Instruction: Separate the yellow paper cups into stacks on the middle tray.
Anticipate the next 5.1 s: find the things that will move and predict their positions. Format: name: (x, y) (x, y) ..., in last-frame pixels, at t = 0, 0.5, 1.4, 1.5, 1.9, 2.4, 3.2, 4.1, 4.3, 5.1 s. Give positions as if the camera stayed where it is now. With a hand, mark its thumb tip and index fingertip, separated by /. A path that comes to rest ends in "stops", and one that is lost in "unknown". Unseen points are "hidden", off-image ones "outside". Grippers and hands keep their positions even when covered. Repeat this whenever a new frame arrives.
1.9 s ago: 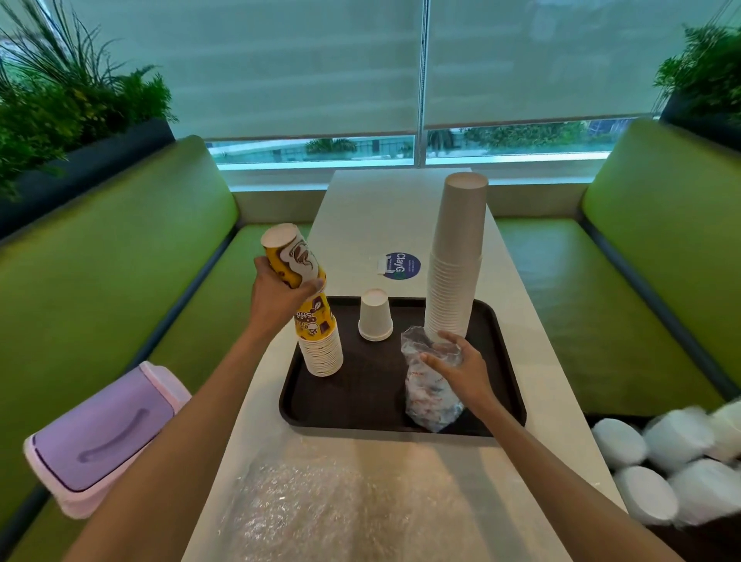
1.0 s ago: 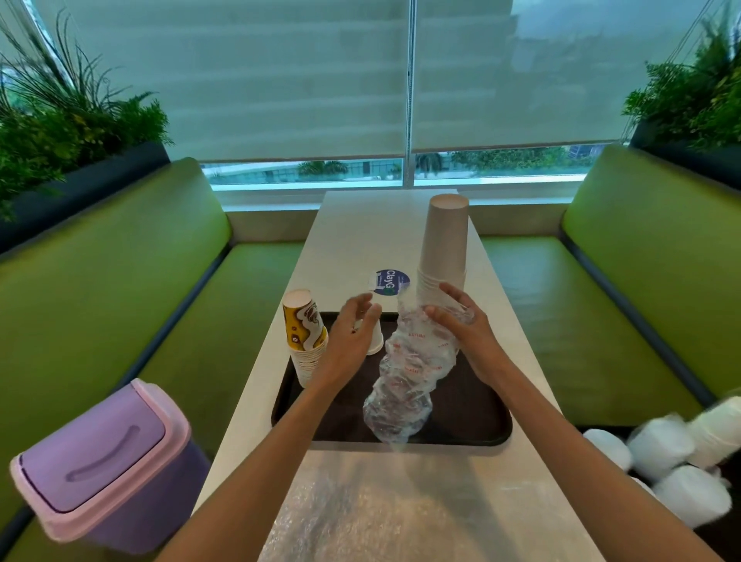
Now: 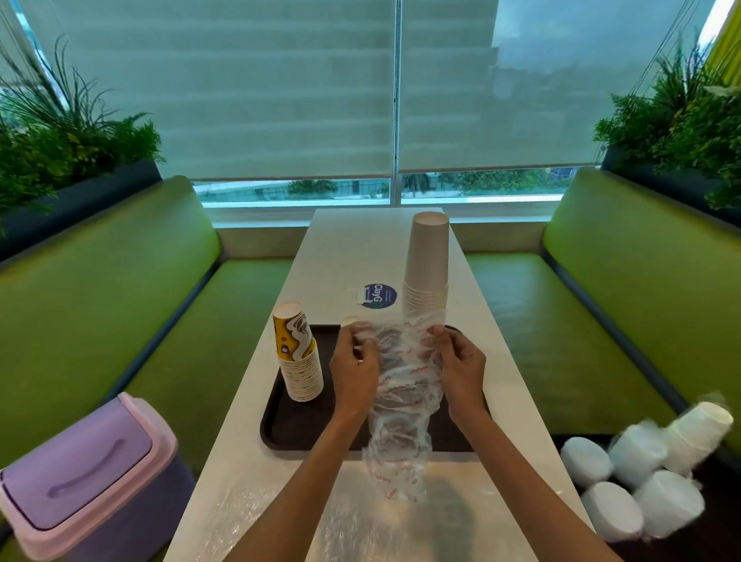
clear plastic sleeve with red print: (402, 400) (417, 409) (411, 417) (413, 418) (412, 407) (400, 391) (375, 411) (412, 400) (403, 395) (411, 410)
left hand: (368, 339)/(372, 327) (414, 307)/(400, 302) (355, 247)/(350, 255) (367, 253)/(360, 262) (369, 267)/(342, 304) (366, 287)/(369, 297) (399, 348)/(391, 346) (374, 350)/(369, 358) (360, 340)/(359, 352) (378, 375)/(380, 389)
right hand: (437, 328)/(429, 333) (420, 327)/(412, 323) (426, 344)/(415, 354) (418, 334)/(405, 346) (432, 317)/(417, 328) (459, 308)/(439, 311) (418, 261)/(434, 283) (485, 239)/(476, 270) (522, 245)/(522, 255) (460, 358)/(449, 357)

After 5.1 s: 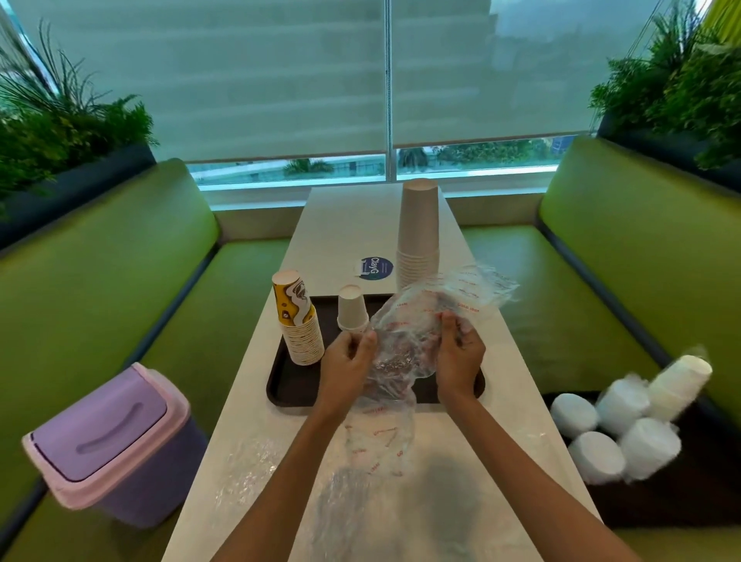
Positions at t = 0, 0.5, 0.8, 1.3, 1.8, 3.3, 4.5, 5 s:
clear plastic sleeve with red print: (403, 359) (389, 392) (380, 419) (380, 410) (375, 393) (366, 370) (379, 344) (380, 356)
left hand: (372, 329)/(374, 342) (355, 362)/(359, 371) (355, 374)/(355, 390) (352, 396)/(352, 409) (335, 406)/(335, 421) (260, 329)/(265, 336) (303, 320)/(305, 330) (295, 304)/(291, 308)
right hand: (448, 312)/(438, 311) (429, 337)/(415, 367) (398, 394)/(396, 406) (402, 385)/(395, 407) (411, 388)/(400, 388) (334, 328)/(350, 335) (374, 292)/(381, 290) (361, 293)/(364, 295)

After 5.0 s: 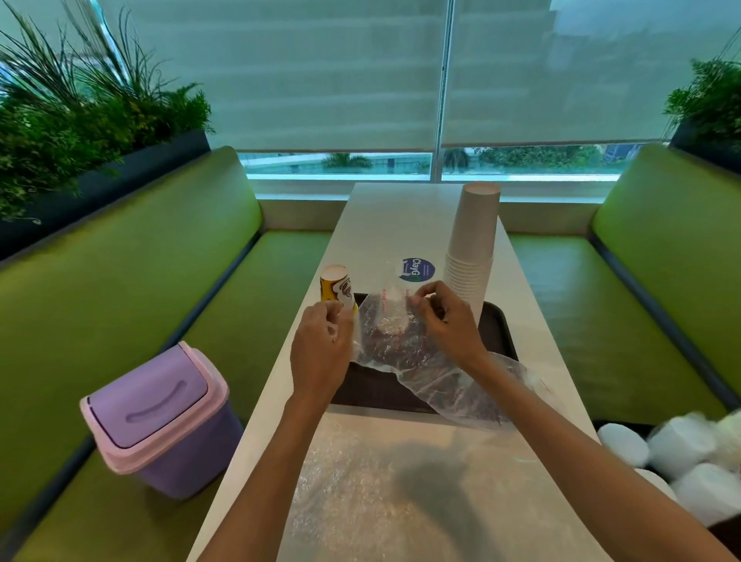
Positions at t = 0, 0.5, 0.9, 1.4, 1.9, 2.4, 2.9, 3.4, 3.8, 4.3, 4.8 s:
clear plastic sleeve with red print: (428, 365) (456, 369) (452, 372) (426, 366) (433, 370) (422, 378) (437, 376) (407, 461) (409, 489) (402, 486) (401, 481)
left hand: (346, 304)/(341, 306) (344, 336)/(335, 325) (329, 319)/(330, 328) (358, 324)/(362, 325) (335, 326)/(338, 323) (314, 331)/(318, 329) (311, 350)/(314, 347) (281, 417)/(295, 442) (264, 476)/(270, 499) (263, 475)/(276, 461) (291, 453)/(295, 440)
right hand: (413, 297)/(416, 300) (384, 372)/(401, 322) (407, 363)/(406, 325) (422, 358)/(419, 331) (448, 360)/(450, 358) (463, 361)/(457, 356) (472, 369)/(471, 367) (409, 486)/(425, 458) (323, 454)/(335, 446) (313, 458)/(322, 453) (309, 467)/(314, 453)

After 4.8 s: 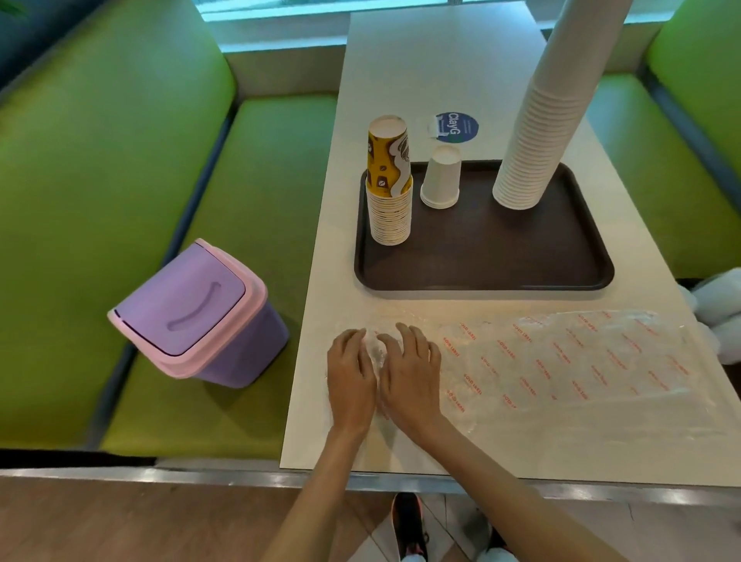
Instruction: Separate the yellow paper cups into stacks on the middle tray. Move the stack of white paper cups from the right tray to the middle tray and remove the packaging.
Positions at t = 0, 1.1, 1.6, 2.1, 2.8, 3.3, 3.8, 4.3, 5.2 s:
clear plastic sleeve with red print: (509, 363) (477, 362) stops
left hand: (363, 343)/(362, 330) (386, 350)/(372, 322) (441, 359)/(441, 332) (530, 365)/(518, 338) (536, 364)/(509, 337) (681, 313)/(683, 301) outside outside outside
right hand: (385, 355)/(384, 340) (455, 354)/(461, 321) (516, 359)/(514, 322) (548, 362)/(538, 327) (608, 354)/(604, 320) (734, 301)/(714, 294) outside outside outside

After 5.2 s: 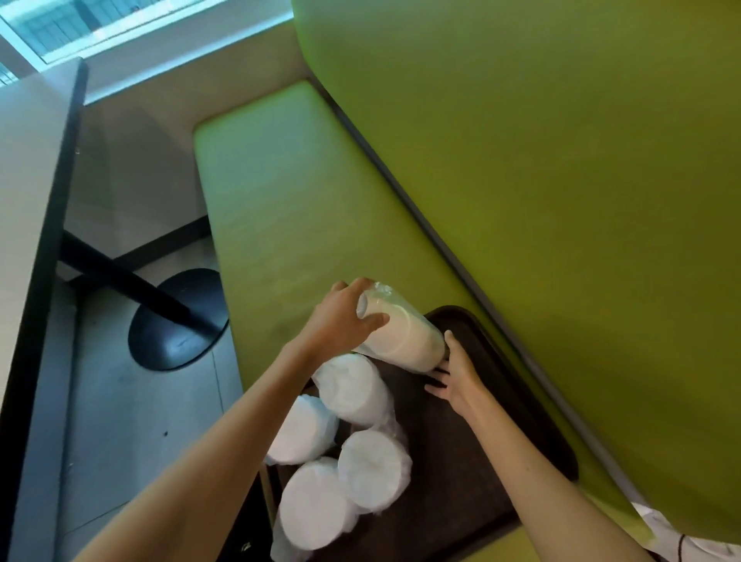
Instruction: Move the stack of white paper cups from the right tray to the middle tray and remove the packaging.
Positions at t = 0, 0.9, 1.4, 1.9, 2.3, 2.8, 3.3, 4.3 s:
stack of white paper cups in clear wrapping: (401, 330) outside hidden hidden hidden hidden outside hidden
right hand: (443, 334)/(433, 344) outside unknown

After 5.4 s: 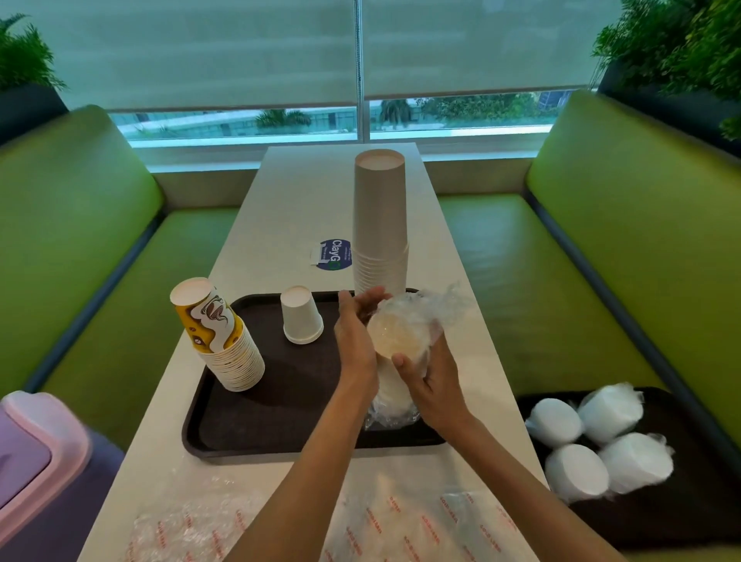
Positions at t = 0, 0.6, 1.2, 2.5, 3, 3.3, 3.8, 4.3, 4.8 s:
single white paper cup: (399, 338) (401, 335) (401, 335) (400, 336) (398, 332) (396, 333) (389, 326) (384, 325) (363, 305)
left hand: (345, 292)/(384, 294) (354, 337)/(384, 341) (353, 289)/(392, 295) (352, 339)/(389, 339) (356, 360)/(390, 359) (349, 323)/(366, 318) (403, 347)/(391, 287) (397, 340)/(387, 290) (365, 307)/(345, 259)
right hand: (395, 347)/(414, 305) (384, 387)/(396, 354) (386, 353)/(418, 302) (387, 395)/(411, 346) (390, 409)/(400, 366) (377, 391)/(425, 316) (354, 354)/(395, 301) (348, 352)/(387, 301) (359, 354)/(393, 303)

